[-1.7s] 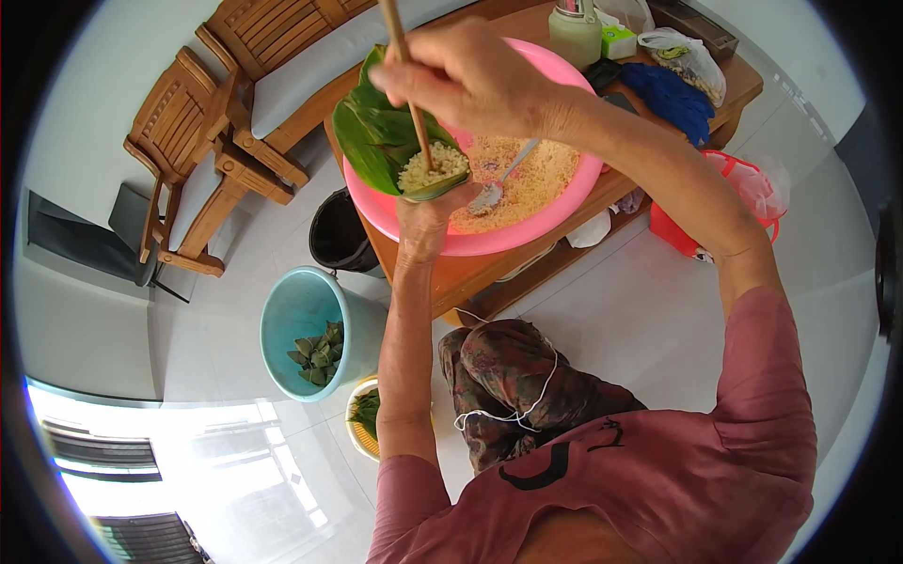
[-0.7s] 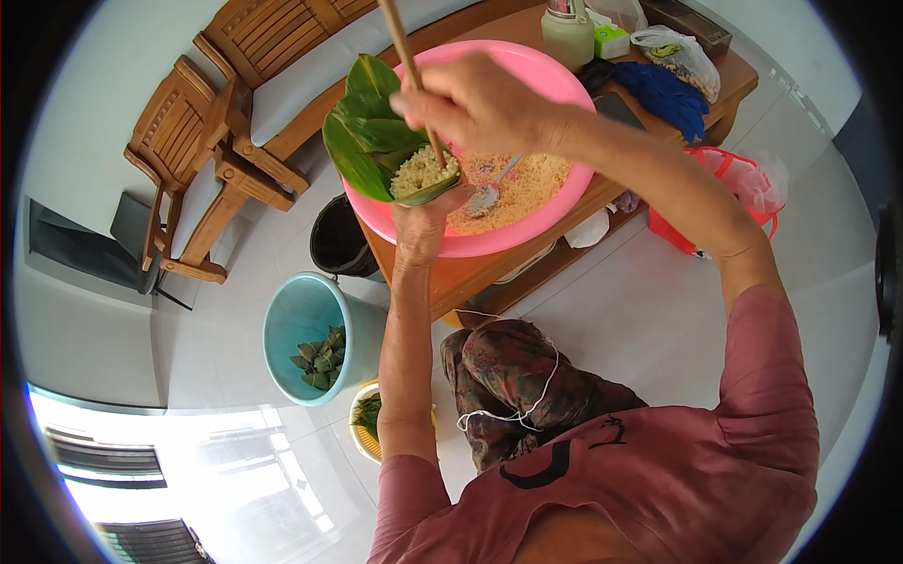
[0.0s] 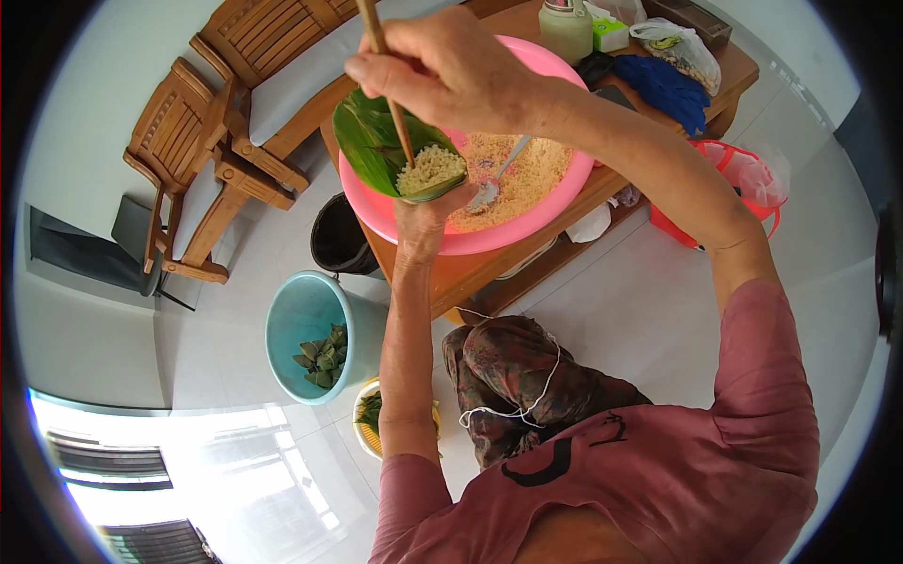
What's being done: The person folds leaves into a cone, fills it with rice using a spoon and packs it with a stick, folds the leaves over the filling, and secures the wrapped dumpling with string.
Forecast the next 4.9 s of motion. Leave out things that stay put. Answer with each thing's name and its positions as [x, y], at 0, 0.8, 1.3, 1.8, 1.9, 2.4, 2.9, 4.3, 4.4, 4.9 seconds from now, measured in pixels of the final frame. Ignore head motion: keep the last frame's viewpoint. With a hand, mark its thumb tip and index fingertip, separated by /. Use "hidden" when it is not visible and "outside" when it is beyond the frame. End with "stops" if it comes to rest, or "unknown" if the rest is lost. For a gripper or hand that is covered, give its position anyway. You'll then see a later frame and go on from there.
wooden stick: [385, 73] [415, 77] [408, 74] [500, 62] [533, 80] [526, 88] stops
metal spoon: [502, 169] [502, 169] [502, 169] [502, 169] [502, 169] [502, 170] [482, 136] [462, 169] [464, 170] [473, 174]
left hand: [473, 187]/[456, 161] [466, 185]/[440, 145] [466, 186]/[445, 153] [464, 185]/[443, 155] [469, 184]/[449, 154] [475, 185]/[454, 160] [463, 181]/[441, 157] [477, 191]/[454, 160] stops
right hand: [357, 91]/[390, 97] [383, 59]/[407, 73] [379, 66]/[407, 78] [483, 42]/[495, 52] [518, 87]/[535, 95] [507, 160]/[508, 152] [518, 126]/[515, 127] [509, 117]/[474, 118] [501, 122]/[467, 123] [515, 124]/[474, 124]

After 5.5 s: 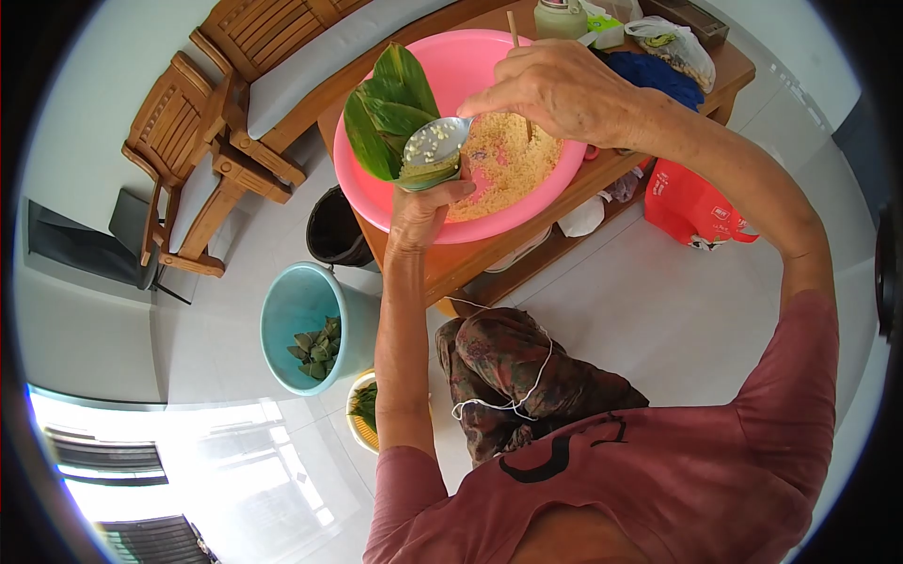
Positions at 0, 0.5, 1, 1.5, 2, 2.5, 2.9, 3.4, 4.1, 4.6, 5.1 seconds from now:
green leaf wrap with rice: [399, 127] [410, 124] [362, 130] [366, 148] [376, 141] stops
metal spoon: [473, 117] [475, 120] [514, 123] [480, 149] [504, 156] [503, 135] [504, 143] [519, 144] [504, 165] [450, 85] [434, 124]
left hand: [471, 191]/[457, 149] [479, 191]/[460, 149] [437, 166]/[418, 147] [445, 171]/[424, 157] [450, 176]/[430, 158] [447, 174]/[426, 150] stops
right hand: [515, 102]/[477, 103] [517, 112]/[476, 112] [529, 109]/[508, 109] [495, 142]/[480, 151] [523, 151]/[507, 158] [520, 127]/[502, 129] [520, 136]/[503, 138] [531, 141]/[514, 146] [517, 157]/[504, 160] [461, 77]/[446, 79] [472, 112]/[437, 115]

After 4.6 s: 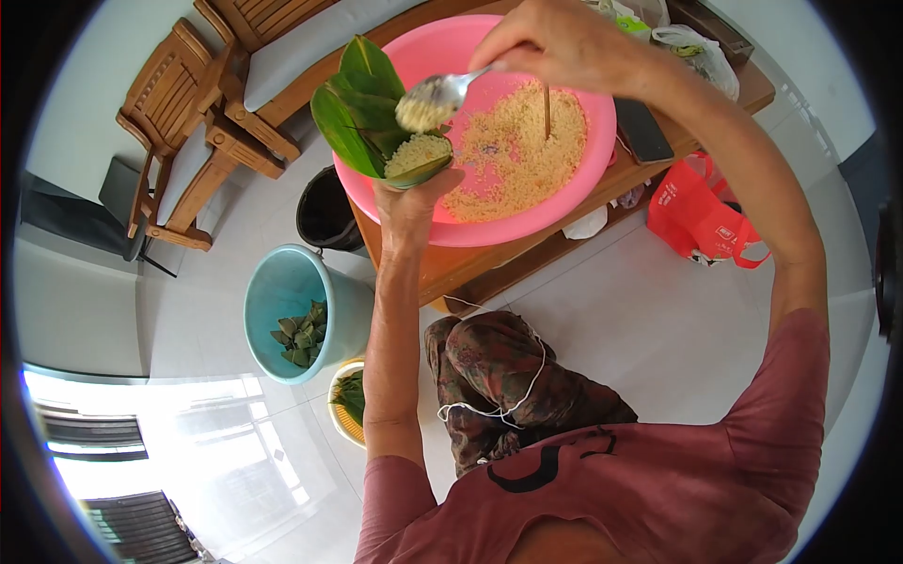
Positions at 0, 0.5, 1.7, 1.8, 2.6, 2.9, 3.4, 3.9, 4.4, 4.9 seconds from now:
green leaf wrap with rice: [378, 125] [377, 125] [367, 132] [368, 131] [370, 127] [385, 124] [394, 109] [416, 115] [377, 125] [366, 134]
metal spoon: [480, 73] [457, 118] [459, 144] [460, 143] [520, 182] [520, 182] [520, 182] [520, 182] [498, 176] [491, 119]
left hand: [461, 174]/[438, 137] [461, 175]/[438, 142] [456, 171]/[432, 147] [456, 172]/[433, 148] [458, 167]/[438, 143] [470, 171]/[450, 143] [481, 170]/[463, 135] [419, 154]/[481, 139] [397, 179]/[444, 137] [434, 184]/[432, 143]
right hand: [490, 66]/[471, 65] [499, 107]/[458, 107] [497, 139]/[464, 141] [494, 139]/[463, 141] [478, 160]/[475, 144] [470, 156]/[474, 150] [475, 130]/[460, 119] [476, 143]/[466, 136] [513, 167]/[510, 164] [535, 132]/[517, 123]

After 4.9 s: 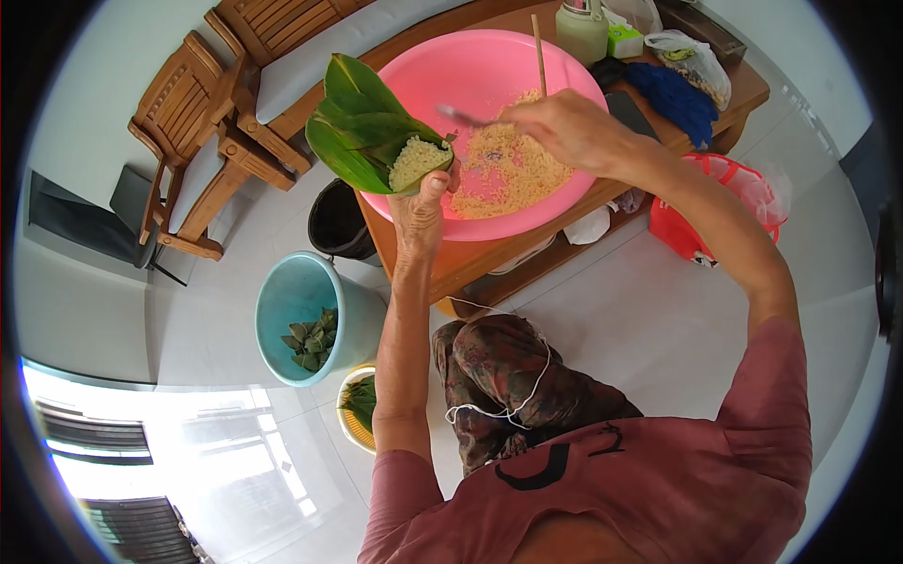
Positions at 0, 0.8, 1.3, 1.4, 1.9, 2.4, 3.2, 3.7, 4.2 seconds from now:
green leaf wrap with rice: [378, 135] [392, 131] [383, 128] [388, 128] [404, 130] [412, 126] [404, 123] [388, 131] [437, 122]
metal spoon: [490, 123] [472, 143] [499, 154] [496, 158] [509, 160] [533, 165] stops
left hand: [438, 177]/[436, 145] [437, 180]/[454, 157] [407, 179]/[444, 143] [407, 179]/[443, 148] [427, 162]/[465, 149] [473, 158]/[471, 147] [475, 159]/[463, 147] [448, 164]/[445, 155] [510, 184]/[499, 164]
right hand: [529, 133]/[513, 126] [502, 146]/[461, 138] [513, 160]/[508, 157] [513, 163]/[511, 162] [460, 153]/[459, 152] [454, 145]/[463, 150] [451, 142]/[449, 145] [454, 110]/[463, 123] [446, 191]/[430, 181]

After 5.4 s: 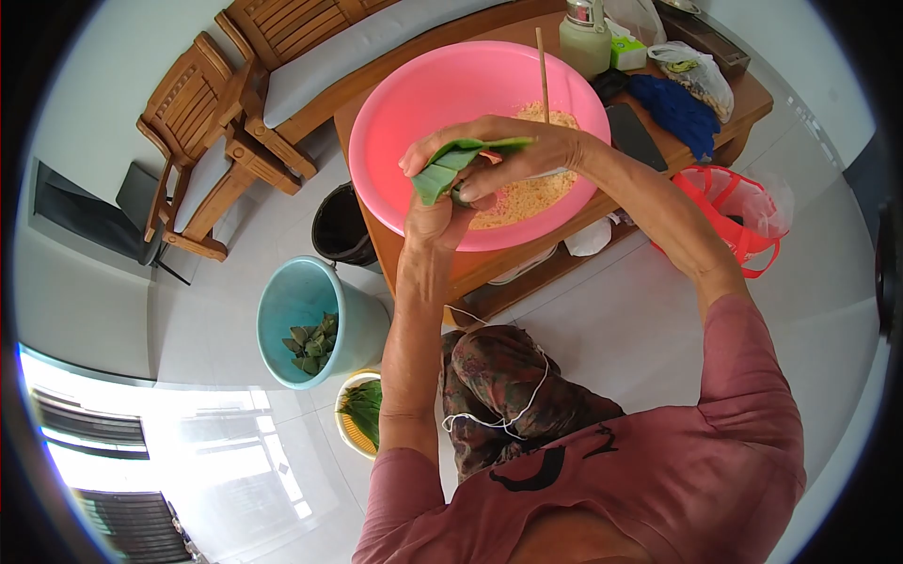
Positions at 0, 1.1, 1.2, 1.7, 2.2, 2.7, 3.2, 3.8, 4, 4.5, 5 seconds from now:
green leaf wrap with rice: [449, 166] [471, 169] [464, 167] [459, 156] [460, 186] [473, 210] [470, 211] [477, 209] [474, 211] [474, 201] [470, 202]
left hand: [458, 157]/[470, 156] [448, 155]/[468, 131] [443, 151]/[461, 124] [436, 144]/[459, 133] [445, 156]/[473, 150] [456, 164]/[481, 166] [454, 166]/[481, 166] [466, 171]/[492, 177] [469, 174]/[496, 182] [454, 167]/[497, 171] [457, 165]/[493, 171]
right hand: [471, 190]/[423, 174] [470, 180]/[423, 129] [471, 173]/[433, 121] [474, 169]/[471, 123] [508, 158]/[473, 159] [504, 215]/[462, 198] [500, 211]/[464, 207] [502, 221]/[479, 216] [496, 218]/[476, 205] [496, 219]/[473, 155] [484, 221]/[464, 151]

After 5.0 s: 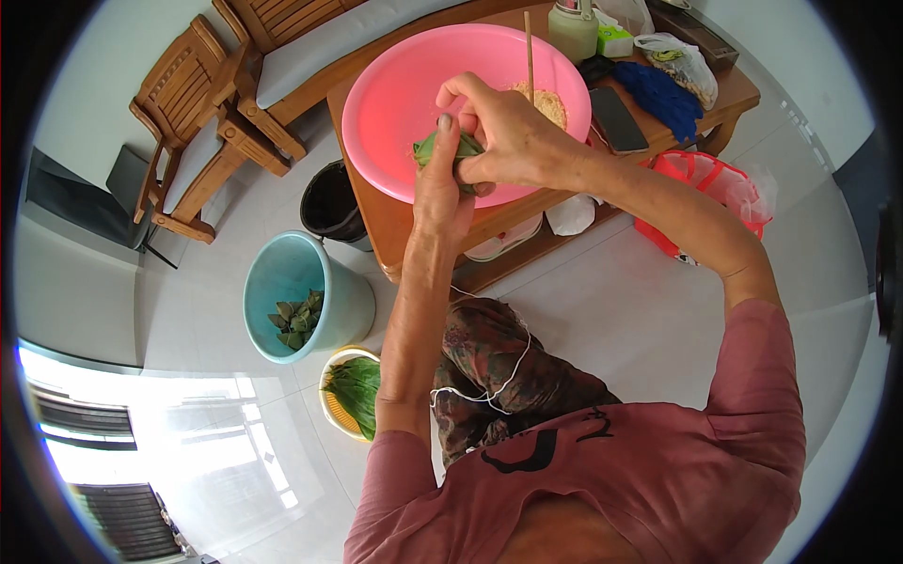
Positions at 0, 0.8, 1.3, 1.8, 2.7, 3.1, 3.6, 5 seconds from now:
green leaf wrap with rice: [454, 155] [439, 164] [410, 209] [456, 373] [414, 316] [425, 293] hidden [418, 298]
white string: [516, 368] [516, 368] [516, 368] [488, 386] [489, 365] [483, 370] [468, 354] [440, 366]
left hand: [443, 120]/[476, 129] [386, 163]/[463, 144] [397, 186]/[427, 170] [483, 381]/[498, 369] [401, 295]/[415, 296] [404, 278]/[426, 277] [417, 285]/[432, 278] [433, 292]/[410, 281]
right hand: [467, 172]/[450, 109] [469, 178]/[469, 160] [440, 192]/[436, 167] [495, 357]/[493, 318] [459, 317]/[457, 320] [469, 340]/[471, 336] [413, 314]/[418, 319] [425, 279]/[422, 279]

